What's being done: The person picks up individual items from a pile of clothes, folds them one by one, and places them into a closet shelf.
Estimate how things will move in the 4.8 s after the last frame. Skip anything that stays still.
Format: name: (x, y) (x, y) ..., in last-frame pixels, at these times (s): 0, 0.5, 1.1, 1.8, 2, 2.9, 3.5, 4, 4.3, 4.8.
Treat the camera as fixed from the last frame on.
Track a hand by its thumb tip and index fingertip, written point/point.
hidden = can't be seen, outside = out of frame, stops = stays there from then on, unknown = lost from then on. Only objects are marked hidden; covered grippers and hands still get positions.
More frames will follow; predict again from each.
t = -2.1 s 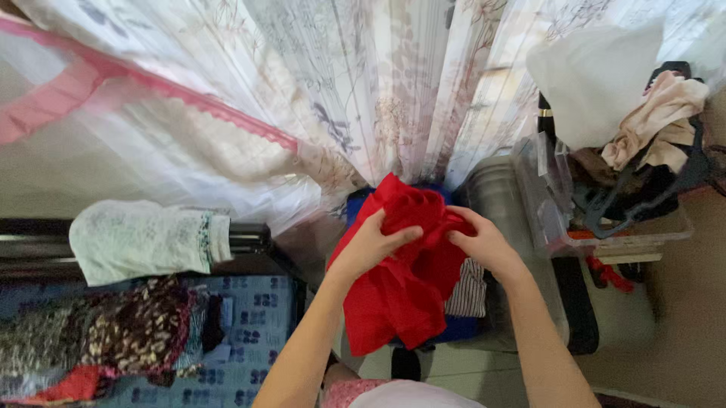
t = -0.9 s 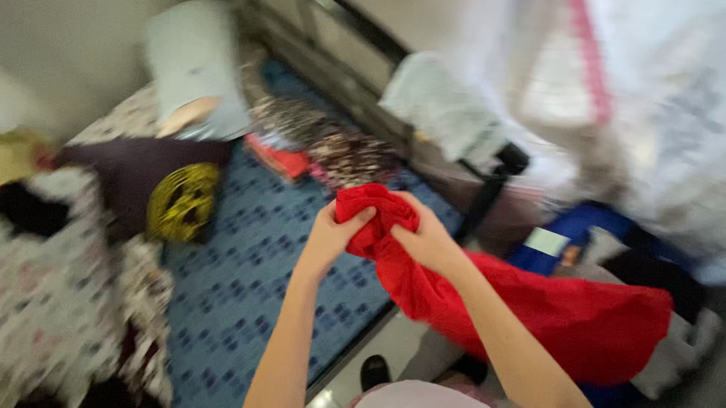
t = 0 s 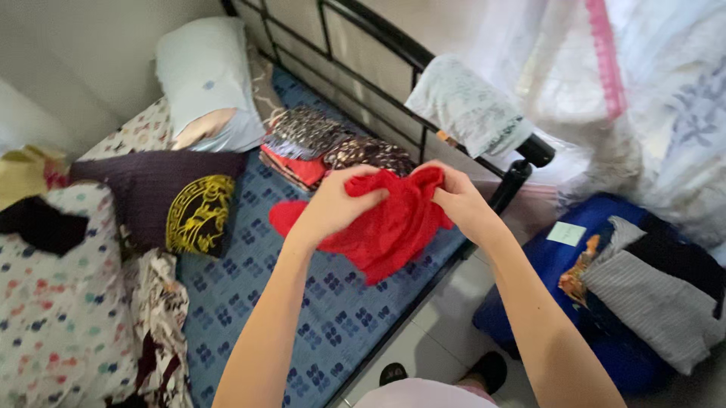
red garment: (380, 227) (418, 222) (454, 241) (479, 257) (455, 301) (532, 287) (622, 312) outside (621, 293) (603, 294)
left hand: (386, 193)/(382, 176) (413, 173)/(392, 168) (462, 232)/(469, 164) (493, 238)/(494, 222) (484, 234)/(492, 230) (578, 275)/(590, 171) (725, 284)/(708, 261) outside (636, 353)/(674, 335) (620, 266)/(611, 258)
right hand: (419, 187)/(410, 177) (447, 190)/(460, 182) (500, 204)/(490, 174) (563, 204)/(536, 203) (511, 254)/(489, 247) (611, 276)/(616, 255) outside outside (661, 358)/(653, 343) (685, 295)/(678, 292)

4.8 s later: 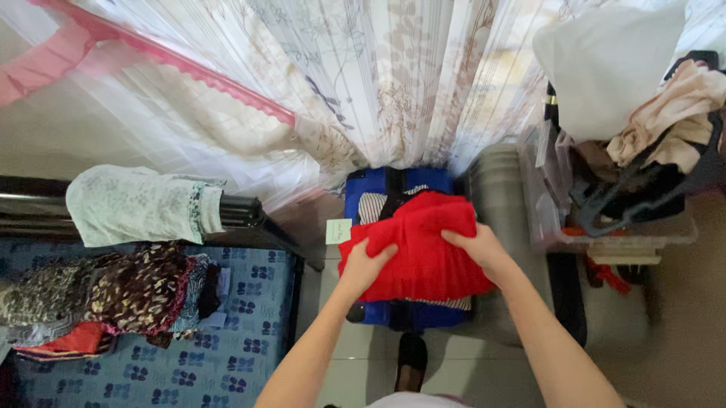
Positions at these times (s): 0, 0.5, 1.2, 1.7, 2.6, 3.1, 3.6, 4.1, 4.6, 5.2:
red garment: (417, 252) (418, 245) (420, 252) (450, 245) stops
pale green patterned garment: (142, 206) (142, 206) (142, 206) (142, 206) (153, 224) (186, 211) (243, 190) (353, 226) (423, 186) (411, 239)
left hand: (393, 248)/(389, 240) (428, 270)/(420, 228) (423, 253)/(414, 214) (276, 239)/(264, 224) (132, 221)/(126, 219) (167, 208)/(173, 202) (222, 195)/(175, 148) (327, 211)/(340, 190) (373, 215)/(388, 195) (397, 299)/(411, 258)
right hand: (445, 234)/(446, 225) (432, 254)/(431, 215) (417, 229)/(419, 200) (305, 230)/(294, 221) (177, 209)/(192, 191) (214, 190)/(215, 187) (254, 155)/(263, 154) (430, 232)/(422, 216) (486, 244)/(466, 204) (422, 296)/(413, 260)

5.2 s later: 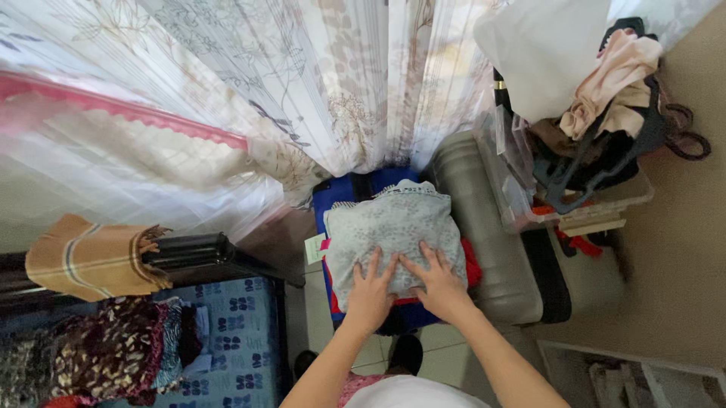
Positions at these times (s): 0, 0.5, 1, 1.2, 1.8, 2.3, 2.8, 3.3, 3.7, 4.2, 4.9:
pale green patterned garment: (394, 236) (392, 235) (361, 247) stops
brown spotted garment: (108, 348) (108, 348) (108, 348) (108, 348) (108, 348) (114, 331) (33, 365) outside (98, 407) (260, 300) (355, 228)
pink patterned garment: (157, 346) (157, 346) (157, 346) (157, 346) (157, 346) (157, 346) (107, 318) outside (154, 381) (299, 327) (426, 230)
left hand: (391, 300)/(397, 255) (390, 276)/(379, 244) (240, 334)/(230, 325) (192, 383)/(183, 379) (180, 376)/(150, 370) (172, 349)/(140, 357) (110, 364)/(44, 369) outside (172, 396)/(177, 373) (261, 288)/(275, 277) (337, 201)/(347, 195)
right hand: (415, 291)/(399, 257) (385, 267)/(381, 243) (247, 327)/(236, 324) (205, 363)/(197, 362) (224, 333)/(231, 331) (181, 318)/(195, 314) (90, 349)/(92, 337) (61, 375)/(61, 376) (130, 370)/(142, 353) (320, 273)/(300, 276) (440, 191)/(429, 195)

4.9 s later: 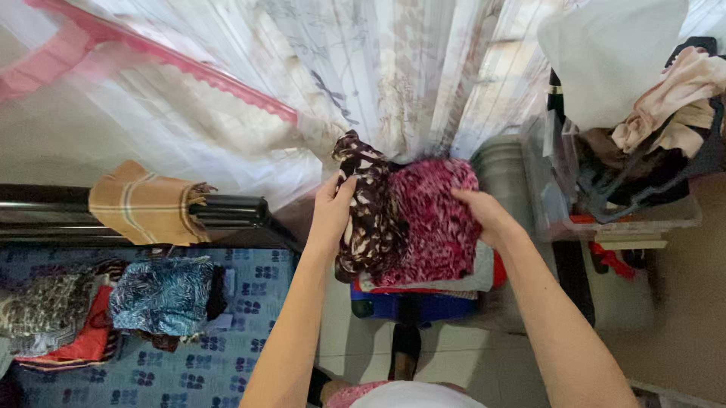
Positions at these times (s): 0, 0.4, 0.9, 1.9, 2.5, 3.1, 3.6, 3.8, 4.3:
brown spotted garment: (365, 210) (404, 213) (396, 192) (423, 231) (441, 219) stops
pink patterned garment: (431, 221) (466, 238) (466, 238) (466, 238) (466, 238) (466, 238) hidden hidden hidden
blue zebra-print garment: (161, 297) (161, 297) (161, 297) (161, 297) (161, 297) (161, 297) (161, 297) (161, 297) (182, 271)
left hand: (353, 180)/(362, 176) (437, 213)/(441, 207) (350, 207)/(378, 208) (424, 274)/(414, 216) (384, 244)/(356, 211) (232, 314)/(203, 309) (214, 331)/(189, 324) (221, 322)/(199, 309) (222, 295)/(225, 300)
right hand: (450, 187)/(440, 191) (436, 186)/(429, 196) (416, 162)/(405, 162) (438, 268)/(433, 214) (382, 235)/(377, 216) (244, 293)/(236, 291) (252, 283)/(248, 282) (260, 281)/(258, 280) (231, 276)/(236, 278)

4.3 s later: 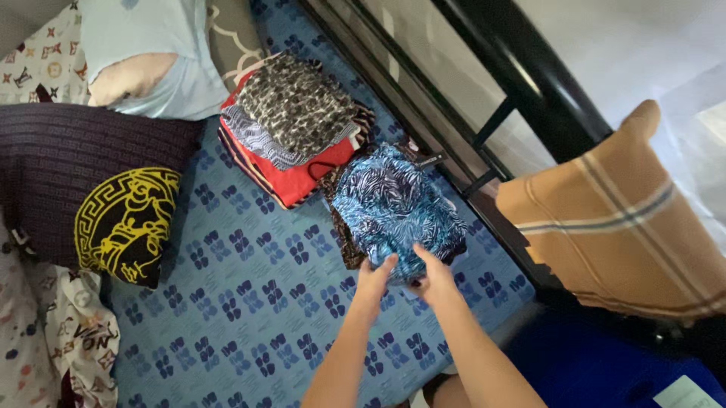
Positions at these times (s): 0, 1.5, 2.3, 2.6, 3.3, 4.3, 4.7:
blue zebra-print garment: (397, 210) (391, 225) outside outside hidden outside hidden
left hand: (392, 260)/(382, 259) (380, 244)/(382, 239) outside outside outside outside outside
right hand: (417, 250)/(413, 251) (420, 257)/(410, 258) outside/(505, 394) outside outside outside outside

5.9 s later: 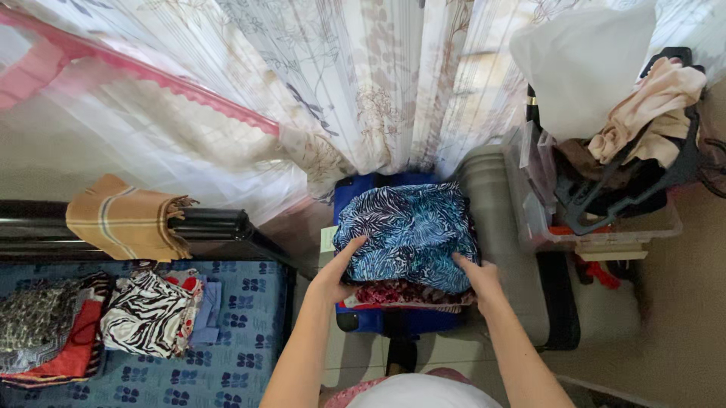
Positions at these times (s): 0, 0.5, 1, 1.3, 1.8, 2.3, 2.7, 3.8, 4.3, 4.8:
brown spotted garment: (403, 288) (399, 284) (405, 286) (444, 309) (559, 368) outside outside hidden hidden hidden
blue zebra-print garment: (406, 235) (410, 233) (402, 230) (408, 240) (456, 301) outside outside outside outside outside
left hand: (363, 239)/(369, 240) (373, 234)/(375, 237) (360, 238)/(368, 237) (351, 250)/(361, 244) (394, 280)/(406, 276) outside outside unknown
right hand: (454, 255)/(461, 262) (465, 238)/(469, 234) (460, 233)/(448, 234) (465, 254)/(455, 245) (515, 360)/(508, 331) outside outside unknown

